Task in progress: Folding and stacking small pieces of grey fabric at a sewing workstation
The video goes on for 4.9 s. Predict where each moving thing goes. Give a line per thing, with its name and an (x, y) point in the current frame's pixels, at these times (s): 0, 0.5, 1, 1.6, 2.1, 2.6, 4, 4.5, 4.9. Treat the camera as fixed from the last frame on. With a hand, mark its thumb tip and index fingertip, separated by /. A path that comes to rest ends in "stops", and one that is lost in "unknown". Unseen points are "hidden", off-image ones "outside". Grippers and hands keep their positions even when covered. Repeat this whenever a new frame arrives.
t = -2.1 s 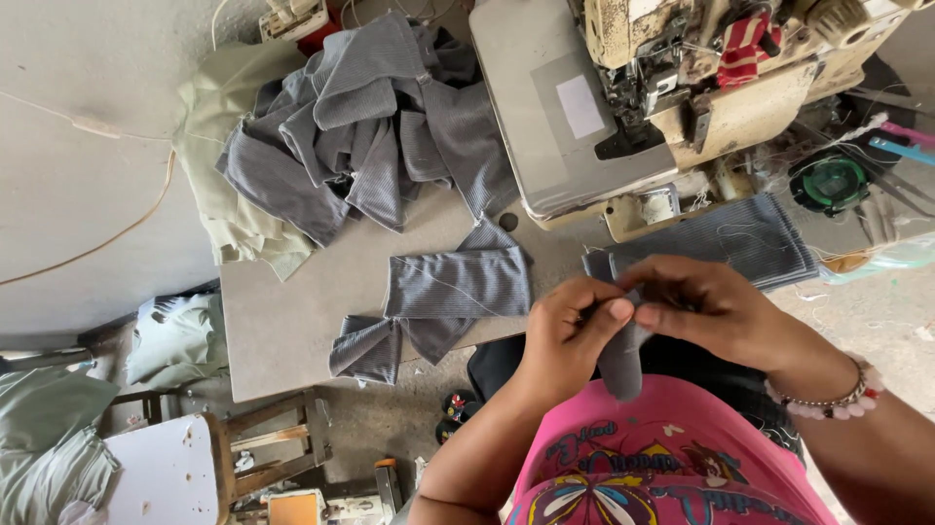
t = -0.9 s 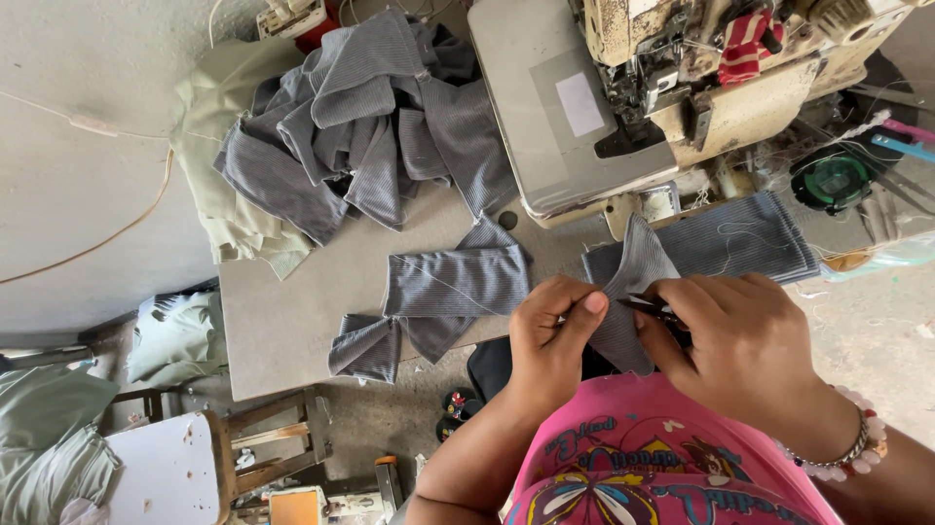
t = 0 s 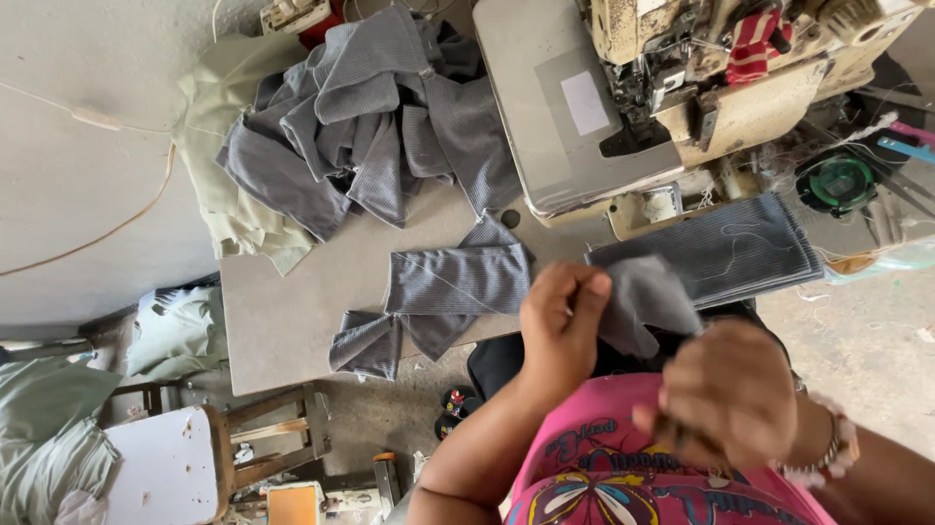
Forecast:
black thread snips: (681, 436) (669, 368) (658, 309) (667, 330) (702, 324) (697, 353) (658, 309) stops
left hand: (601, 278)/(603, 291) (616, 304)/(617, 313) (604, 295)/(604, 312) (618, 303)/(622, 319) (600, 279)/(603, 291) (611, 287)/(614, 296) (603, 300)/(607, 314) stops
right hand: (637, 410)/(667, 395) (665, 289)/(679, 299) (643, 314)/(668, 317) (648, 324)/(667, 322) (656, 316)/(658, 287) (664, 358)/(666, 375) (640, 309)/(678, 320) stops

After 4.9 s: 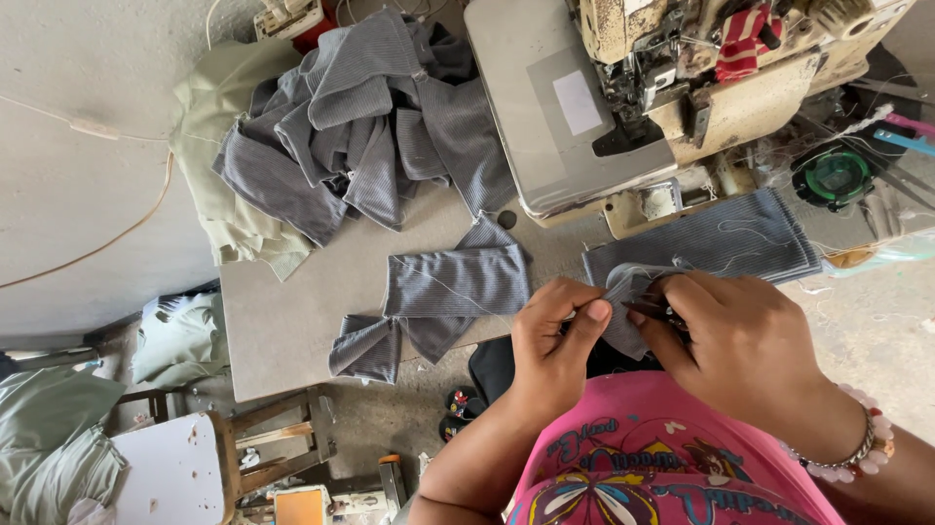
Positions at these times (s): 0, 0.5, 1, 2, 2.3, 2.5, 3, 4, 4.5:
grey ribbed fabric piece: (628, 302) (631, 300) (633, 299) (642, 287) (623, 310) (624, 318) (618, 326) (676, 251) (688, 242)
black thread snips: (654, 309) (657, 315) (670, 302) (674, 453) (708, 327) (691, 328) (730, 336) (805, 256) (794, 237)
left hand: (602, 302)/(605, 316) (604, 303)/(610, 319) (621, 307)/(624, 325) (596, 275)/(597, 288) (598, 284)/(603, 297) (602, 289)/(605, 304) (613, 296)/(613, 302) (672, 295)/(667, 294) (708, 288)/(709, 297)
right hand: (641, 311)/(673, 315) (642, 315)/(668, 320) (647, 321)/(671, 327) (640, 408)/(668, 406) (659, 310)/(658, 282) (654, 302)/(644, 286) (657, 353)/(641, 301) (756, 245)/(746, 229) (753, 225)/(745, 215)

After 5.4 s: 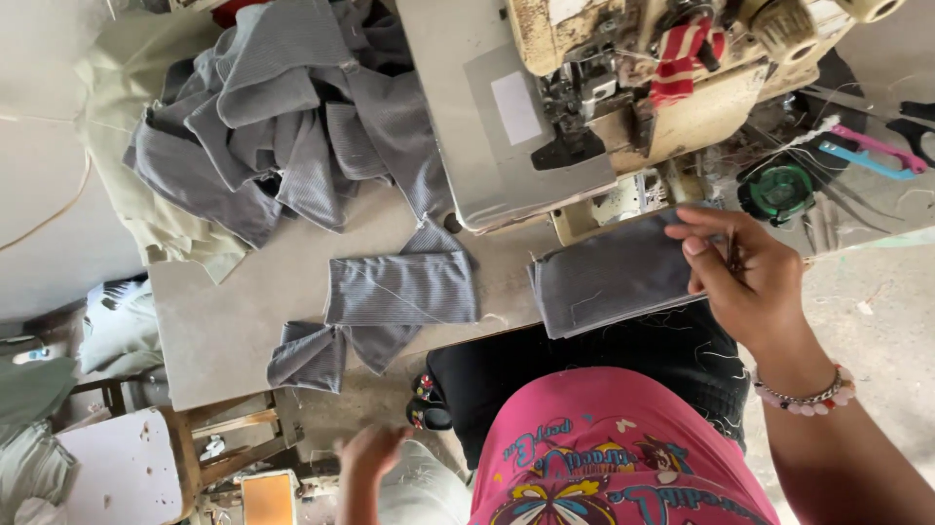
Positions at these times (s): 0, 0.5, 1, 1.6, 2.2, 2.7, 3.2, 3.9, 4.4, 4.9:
grey ribbed fabric piece: (617, 273) (617, 273) (617, 273) (695, 257) (703, 250) (694, 268) (708, 263) (761, 255) (719, 244) (742, 272)
black thread snips: (733, 254) (765, 238) (753, 277) (741, 319) (738, 317) (731, 287) (767, 283) (804, 264) (766, 296) (776, 293)
left hand: (403, 436)/(404, 436) (570, 302)/(558, 303) (291, 380)/(246, 371) (679, 214)/(689, 210) (692, 192)/(687, 191) (690, 198)/(681, 215) (693, 196)/(692, 198) (743, 260)/(739, 252) (737, 262)/(719, 281) (711, 251)/(721, 241)
right hand: (693, 239)/(685, 214) (720, 226)/(712, 207) (866, 234)/(860, 211) (712, 292)/(712, 279) (712, 290)/(712, 278) (735, 278)/(722, 237) (747, 269)/(766, 228) (753, 260)/(750, 260) (753, 279)/(742, 269) (746, 269)/(735, 276)

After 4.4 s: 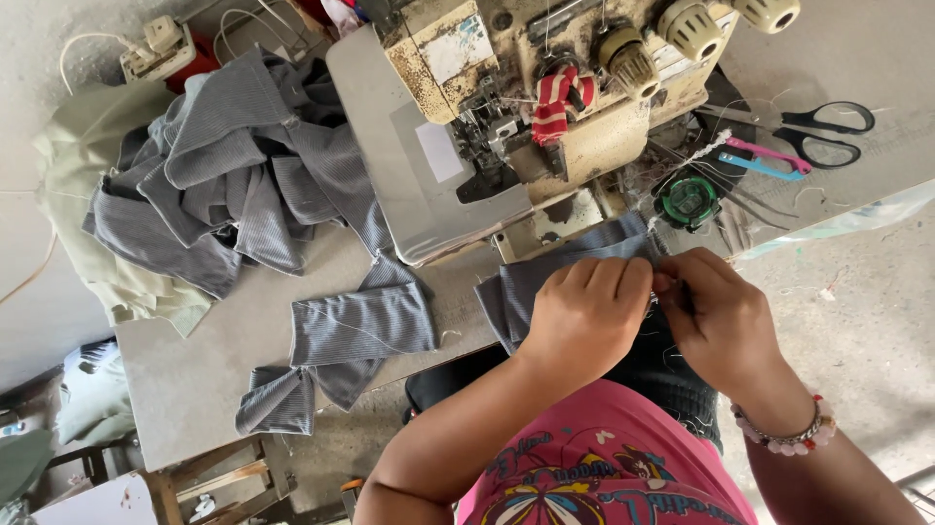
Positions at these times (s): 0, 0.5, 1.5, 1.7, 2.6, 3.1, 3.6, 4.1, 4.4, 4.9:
grey ribbed fabric piece: (614, 255) (636, 278) (640, 284) (644, 286) (644, 294) (654, 301) (665, 298) (699, 334) (685, 343) (647, 322)
black thread snips: (684, 296) (692, 293) (709, 286) (700, 277) (693, 282) (710, 282) (702, 298) (733, 326) (756, 346) (746, 331)
left hand: (643, 268)/(630, 288) (620, 261)/(627, 251) (636, 252)/(633, 249) (639, 252)/(635, 258) (641, 254)/(645, 266) (649, 260)/(649, 266) (664, 270)/(659, 275) (705, 298)/(694, 302) (678, 354)/(676, 352) (670, 369)/(645, 342)
right hand: (671, 282)/(660, 274) (665, 273)/(658, 281) (676, 278)/(677, 254) (696, 274)/(703, 262) (685, 282)/(688, 271) (690, 289)/(688, 278) (689, 303)/(702, 291) (717, 364)/(750, 340) (711, 355)/(748, 333) (688, 333)/(687, 313)

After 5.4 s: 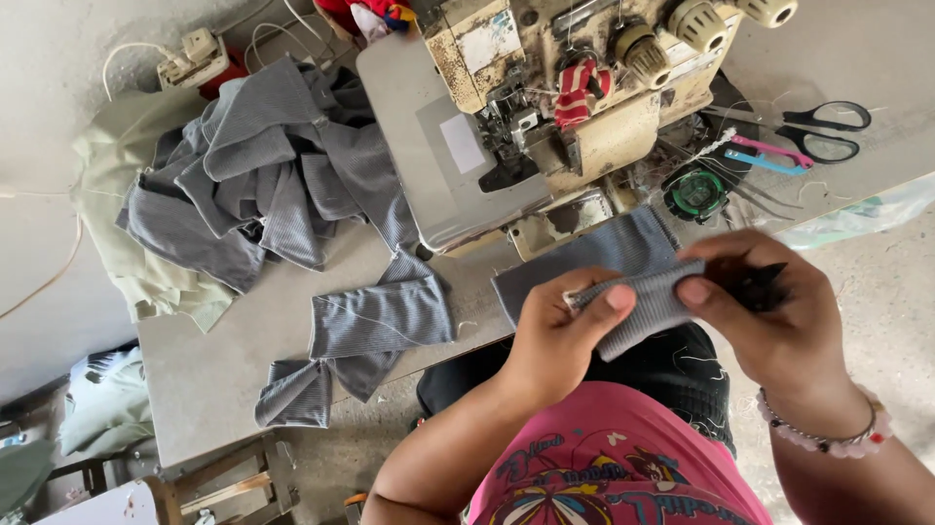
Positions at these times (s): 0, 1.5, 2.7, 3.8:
grey ribbed fabric piece: (643, 303) (659, 306) (637, 289) (641, 273)
black thread snips: (757, 286) (703, 339) (685, 290) (712, 409)
left hand: (627, 293)/(625, 315) (648, 292)/(651, 300) (624, 277)/(631, 284) (605, 252)/(607, 269)
right hand: (689, 289)/(695, 258) (672, 316)/(694, 309) (664, 289)/(685, 272) (665, 385)/(693, 362)

